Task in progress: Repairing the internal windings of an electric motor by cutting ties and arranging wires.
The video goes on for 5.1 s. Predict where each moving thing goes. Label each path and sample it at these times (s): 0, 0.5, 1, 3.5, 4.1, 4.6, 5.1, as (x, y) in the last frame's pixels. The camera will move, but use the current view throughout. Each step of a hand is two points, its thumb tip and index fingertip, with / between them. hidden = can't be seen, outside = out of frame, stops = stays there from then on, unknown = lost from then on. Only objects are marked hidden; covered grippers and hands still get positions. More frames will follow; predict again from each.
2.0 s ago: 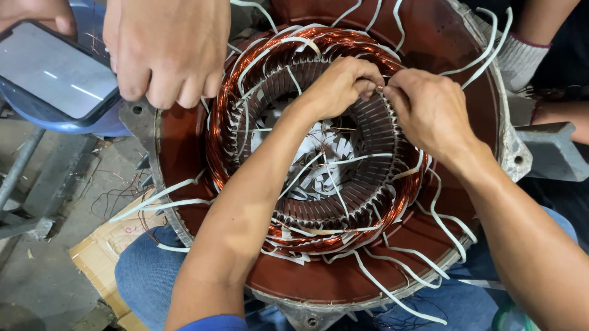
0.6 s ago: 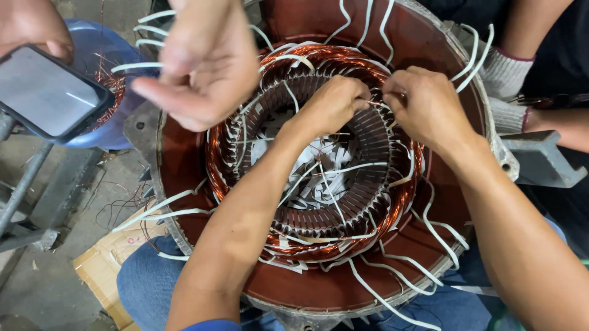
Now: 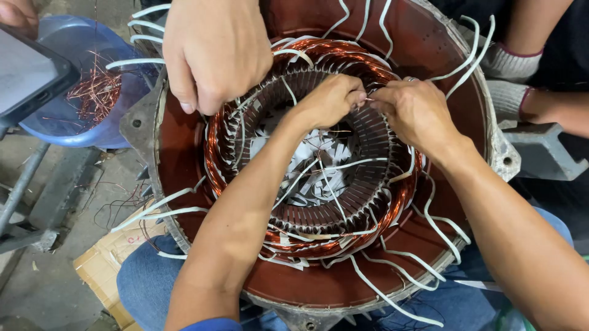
black and yellow pliers: hidden hidden hidden outside (453, 93) (422, 104) (412, 91)
white-sleeved copper lead wire: (369, 99) (367, 93) (373, 99) (365, 108) (364, 110) (370, 105) (368, 100)
left hand: (364, 95)/(363, 106) (362, 105)/(363, 96) (371, 90)/(369, 100) (346, 111)/(346, 107) (344, 96)/(340, 105) (350, 92)/(356, 108) (351, 84)/(339, 94)
right hand: (378, 108)/(372, 106) (374, 99)/(370, 95) (374, 100)/(368, 102) outside/(514, 307) (443, 114)/(468, 118) (421, 117)/(426, 125) (411, 108)/(431, 104)

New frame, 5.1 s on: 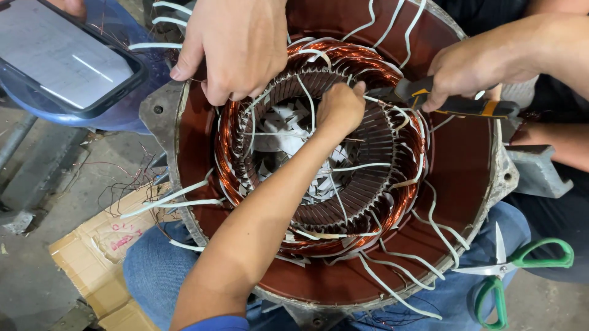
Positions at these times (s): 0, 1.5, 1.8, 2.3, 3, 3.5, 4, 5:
black and yellow pliers: (426, 97) (409, 111) (413, 114) (413, 117) (489, 158) (407, 115) (400, 131) (439, 117)
white-sleeved copper lead wire: (377, 101) (401, 117) (403, 121) (403, 124) (370, 102) (328, 93) (343, 88) (363, 90)
left hand: (363, 83)/(348, 93) (390, 90)/(394, 92) (392, 92)/(395, 95) (394, 88)/(395, 92) (368, 132)/(373, 137) (338, 121)/(344, 117) (357, 115)/(355, 104) (370, 103)/(375, 87)
right hand: (423, 113)/(443, 111) (420, 131)/(441, 137) (423, 137)/(433, 132) (410, 138)/(426, 126) (490, 185)/(478, 179) (406, 131)/(408, 129) (399, 138)/(394, 132) (458, 142)/(458, 128)

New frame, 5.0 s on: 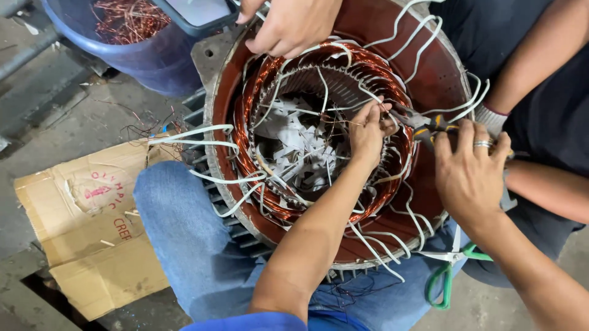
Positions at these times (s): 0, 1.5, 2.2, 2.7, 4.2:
black and yellow pliers: (433, 126) (430, 122) (426, 122) (446, 151) (424, 109)
white-sleeved copper lead wire: (373, 96) (383, 94) (382, 92) (379, 100) (360, 98)
left hand: (377, 107)/(383, 96) (394, 112)/(392, 95) (393, 116)/(395, 96) (389, 106)/(394, 104) (378, 114)/(375, 110)
right hand: (444, 148)/(445, 138) (435, 140)/(437, 137) (445, 151)/(445, 140) (444, 169)/(442, 158) (472, 79)/(476, 84)

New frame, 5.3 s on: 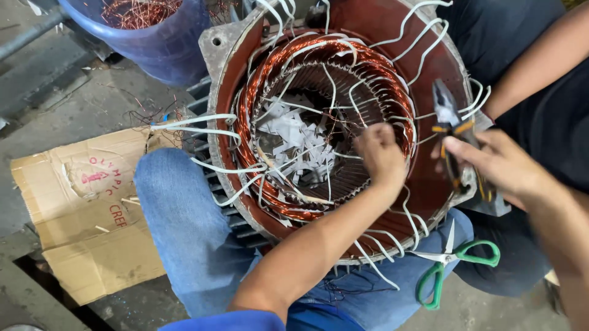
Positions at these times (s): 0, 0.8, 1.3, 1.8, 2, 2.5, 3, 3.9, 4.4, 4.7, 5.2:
black and yellow pliers: (456, 131) (391, 110) (392, 110) (400, 107) (413, 114) (395, 142) (384, 141) (431, 126) (384, 114) (384, 135) (374, 132)
white-sleeved copper lead wire: (353, 99) (346, 98) (347, 98) (353, 98) (364, 101) (374, 98) (378, 99) (355, 101) (340, 97) stops
left hand: (386, 125)/(389, 129) (355, 122)/(362, 120) (358, 120)/(365, 121) (364, 120)/(373, 118) (374, 120)/(379, 113) (384, 128)/(382, 114) (391, 135)/(395, 118) (368, 124)/(372, 118) (341, 124)/(345, 117) stops
right hand: (441, 149)/(440, 157) (406, 124)/(414, 118) (404, 124)/(406, 115) (414, 126)/(423, 119) (413, 137)/(423, 142) (397, 138)/(396, 156) (378, 129)/(369, 147) (432, 150)/(436, 152) (370, 126)/(377, 131) (385, 155)/(387, 151) (381, 150)/(378, 151)

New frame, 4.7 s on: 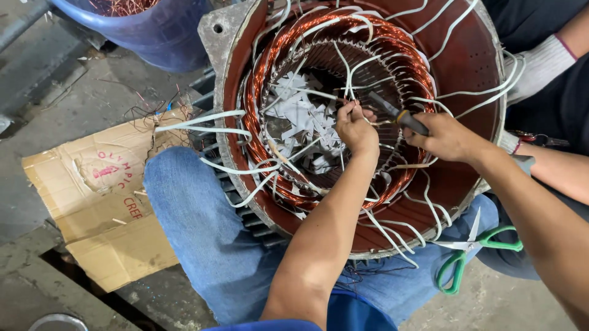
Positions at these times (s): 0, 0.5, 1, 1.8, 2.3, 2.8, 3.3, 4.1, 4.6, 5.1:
black and yellow pliers: (404, 119) (392, 116) (390, 117) (421, 95) (409, 169) (396, 244) (383, 320) stops
white-sleeved copper lead wire: (352, 75) (353, 73) (351, 74) (359, 72) (352, 73) (343, 72) (351, 82) (344, 92) (403, 77) (402, 77)
left hand: (355, 105)/(357, 101) (356, 104)/(359, 104) (354, 105)/(358, 105) (369, 95)/(373, 92) (360, 86)/(366, 91) (349, 75)/(357, 82) (354, 80)/(355, 73) (329, 85)/(339, 90) (419, 64)/(420, 64) (407, 70)/(423, 57)
right hand: (406, 140)/(407, 136) (401, 136)/(397, 136) (401, 139)/(399, 143) (418, 110)/(409, 108) unknown

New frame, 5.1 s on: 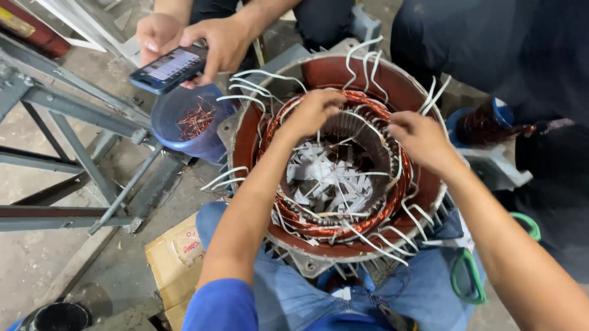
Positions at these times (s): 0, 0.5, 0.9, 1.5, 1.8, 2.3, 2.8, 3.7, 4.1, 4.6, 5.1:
white-sleeved copper lead wire: (359, 117) (364, 123) (361, 124) (364, 121) (364, 121) (364, 121) (364, 121) (364, 121) (364, 100) (350, 107) (355, 108)
left hand: (341, 110)/(349, 100) (345, 117)/(357, 122) (341, 135)/(352, 117) (282, 186)/(285, 174) (314, 161)/(312, 140) (282, 118)/(287, 132) (292, 146)/(295, 137) stops
right hand: (390, 133)/(390, 123) (371, 133)/(372, 137) (362, 141)/(367, 120) (417, 275)/(412, 258) (396, 258)/(390, 241) (391, 153)/(387, 143) (388, 217)/(381, 201) (350, 104)/(353, 101) (371, 100)/(371, 102) (362, 118)/(357, 108) (358, 157)/(352, 155)

